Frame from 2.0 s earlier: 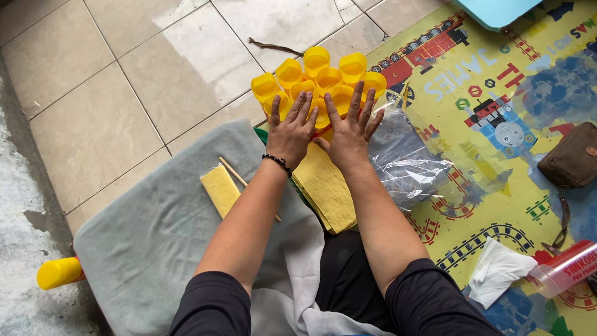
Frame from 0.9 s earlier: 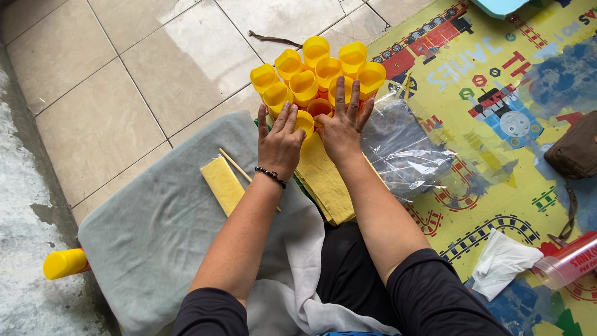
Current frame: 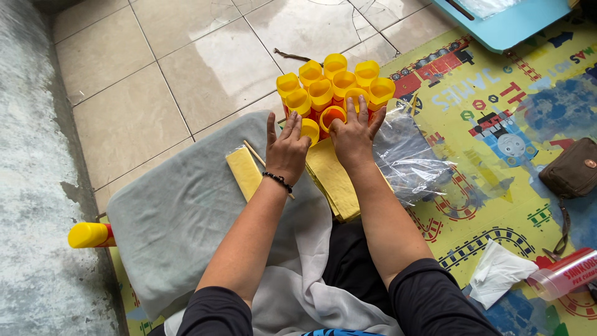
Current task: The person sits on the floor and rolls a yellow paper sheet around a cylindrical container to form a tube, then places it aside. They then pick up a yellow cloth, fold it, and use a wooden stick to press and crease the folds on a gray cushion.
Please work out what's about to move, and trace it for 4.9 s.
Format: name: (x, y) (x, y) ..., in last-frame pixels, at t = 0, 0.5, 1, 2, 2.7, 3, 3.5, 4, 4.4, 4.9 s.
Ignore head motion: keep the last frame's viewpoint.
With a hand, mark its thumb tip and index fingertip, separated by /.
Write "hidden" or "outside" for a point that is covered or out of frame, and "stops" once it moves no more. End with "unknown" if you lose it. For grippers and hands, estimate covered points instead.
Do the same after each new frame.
red and yellow tube container: (332, 119) (320, 130) (244, 155) (177, 204) (176, 203) (181, 194) stops
yellow plastic cap: (308, 132) (287, 143) (224, 175) (163, 229) stops
left hand: (310, 140)/(309, 139) (290, 154)/(288, 151) (232, 186)/(227, 185) (175, 240)/(170, 234) (191, 227)/(188, 191) (199, 215)/(197, 182) (205, 194)/(195, 171) (206, 193)/(198, 172) (207, 193)/(198, 172) (209, 197)/(203, 175)
right hand: (330, 129)/(331, 126) (318, 146)/(321, 142) (256, 183)/(260, 182) (205, 229)/(203, 227) (242, 196)/(239, 169) (248, 196)/(243, 174) (256, 193)/(247, 179) (240, 193)/(234, 172) (241, 197)/(229, 178) (239, 196)/(226, 184)

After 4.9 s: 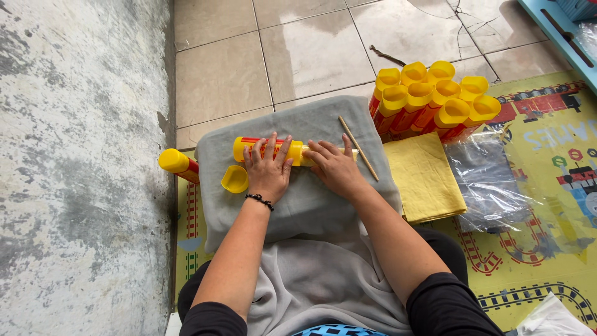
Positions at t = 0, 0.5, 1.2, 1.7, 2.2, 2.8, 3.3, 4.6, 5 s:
red and yellow tube container: (269, 151) (269, 149) (270, 148) (270, 148) (270, 149) (269, 149) (269, 149) (290, 147) (290, 156)
plastic-wrapped folded yellow cloth: (326, 156) (333, 159) (323, 157) (315, 157) (313, 154) (305, 154) (302, 157) hidden hidden
right hand: (312, 168)/(305, 154) (322, 178)/(342, 147) (311, 183)/(325, 151) (304, 186)/(317, 150) (301, 186)/(308, 148) (300, 184)/(301, 147) (298, 174)/(304, 137) (306, 171)/(306, 149) (315, 176)/(307, 152)

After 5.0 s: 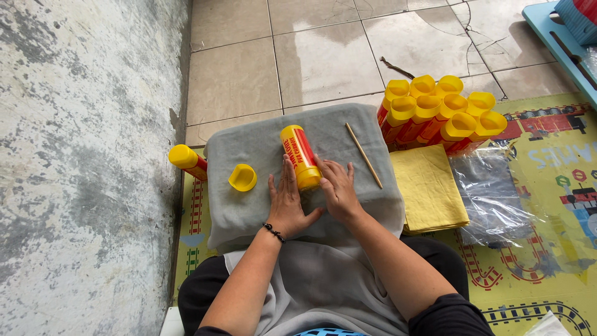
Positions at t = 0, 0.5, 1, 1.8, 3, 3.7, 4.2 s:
red and yellow tube container: (300, 157) (302, 159) (312, 141) (304, 135) (307, 140) stops
yellow plastic cap: (243, 177) (243, 177) (243, 177) (243, 177) (243, 177) (243, 177) (236, 166)
plastic-wrapped folded yellow cloth: hidden (300, 168) (311, 139) (301, 121) stops
left hand: (324, 212)/(288, 159) (311, 194)/(271, 142) (317, 168)/(282, 119) (315, 170)/(284, 137) (303, 203)/(296, 179) (234, 193)/(216, 178) (234, 187)/(221, 170)
right hand: (323, 178)/(317, 154) (310, 184)/(315, 149) (314, 160)/(327, 127) (314, 178)/(322, 137) (304, 204)/(325, 172) (245, 204)/(244, 170) (246, 204)/(238, 170)

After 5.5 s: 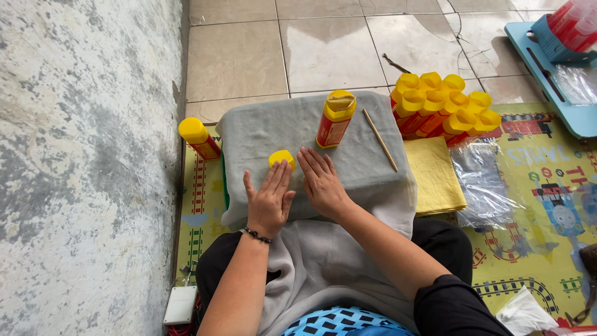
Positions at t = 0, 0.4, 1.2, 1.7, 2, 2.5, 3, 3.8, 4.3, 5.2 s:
yellow plastic cap: (282, 161) (283, 170) (291, 168) (296, 155) (328, 113) (344, 98) (340, 99) stops
left hand: (294, 192)/(291, 165) (288, 196)/(279, 176) (300, 192)/(278, 165) (300, 183)/(282, 152) (323, 147)/(314, 108) (335, 127)/(335, 86) (331, 125)/(329, 84) (338, 123)/(340, 87) (336, 122)/(341, 92) (335, 126)/(339, 95)
right hand: (306, 179)/(297, 154) (295, 174)/(286, 149) (298, 184)/(305, 159) (306, 177)/(312, 148) (332, 137)/(354, 103) (348, 119)/(368, 88) (345, 118)/(361, 89) (348, 129)/(352, 87) (354, 132)/(348, 90) (350, 135)/(344, 96)

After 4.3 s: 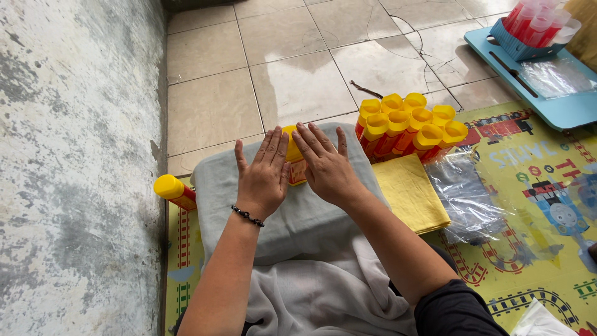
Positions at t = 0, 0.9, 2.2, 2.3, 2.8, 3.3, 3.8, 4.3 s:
red and yellow tube container: (296, 163) (297, 162) (165, 210) (170, 210) (175, 210) (180, 208) stops
yellow plastic cap: (292, 141) (293, 142) (159, 201) (164, 202) (171, 202) (174, 207) stops
left hand: (287, 164)/(287, 135) (291, 166)/(288, 137) (150, 219)/(134, 200) (155, 219)/(139, 201) (166, 216)/(150, 199) (170, 209)/(151, 190) (266, 220)/(248, 190) (271, 216)/(253, 184)
right hand: (310, 169)/(293, 133) (309, 172)/(293, 137) (185, 218)/(153, 199) (188, 219)/(161, 200) (187, 216)/(167, 200) (199, 219)/(191, 186) (299, 206)/(302, 172) (316, 203)/(321, 172)

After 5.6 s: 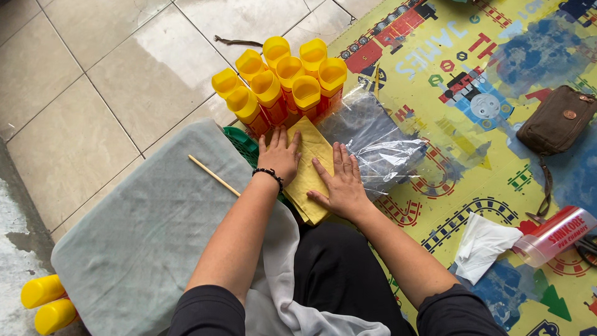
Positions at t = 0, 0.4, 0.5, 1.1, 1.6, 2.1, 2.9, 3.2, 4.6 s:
yellow cloth sheet: (308, 171) (308, 171) (308, 171) (309, 174) (309, 175) (316, 176) (227, 195) (87, 290) (127, 260)
left hand: (300, 152)/(298, 131) (303, 151)/(296, 131) (302, 150)/(294, 130) (300, 137)/(298, 112) (296, 138)/(304, 124) (292, 135)/(299, 123) (184, 147)/(187, 135) (10, 242)/outside (132, 277)/(104, 264)
right hand: (308, 193)/(315, 159) (307, 157)/(311, 136) (305, 150)/(309, 134) (310, 153)/(305, 136) (316, 157)/(310, 139) (340, 182)/(340, 163) (263, 239)/(245, 231) (142, 320)/(105, 314) (210, 210)/(211, 175)

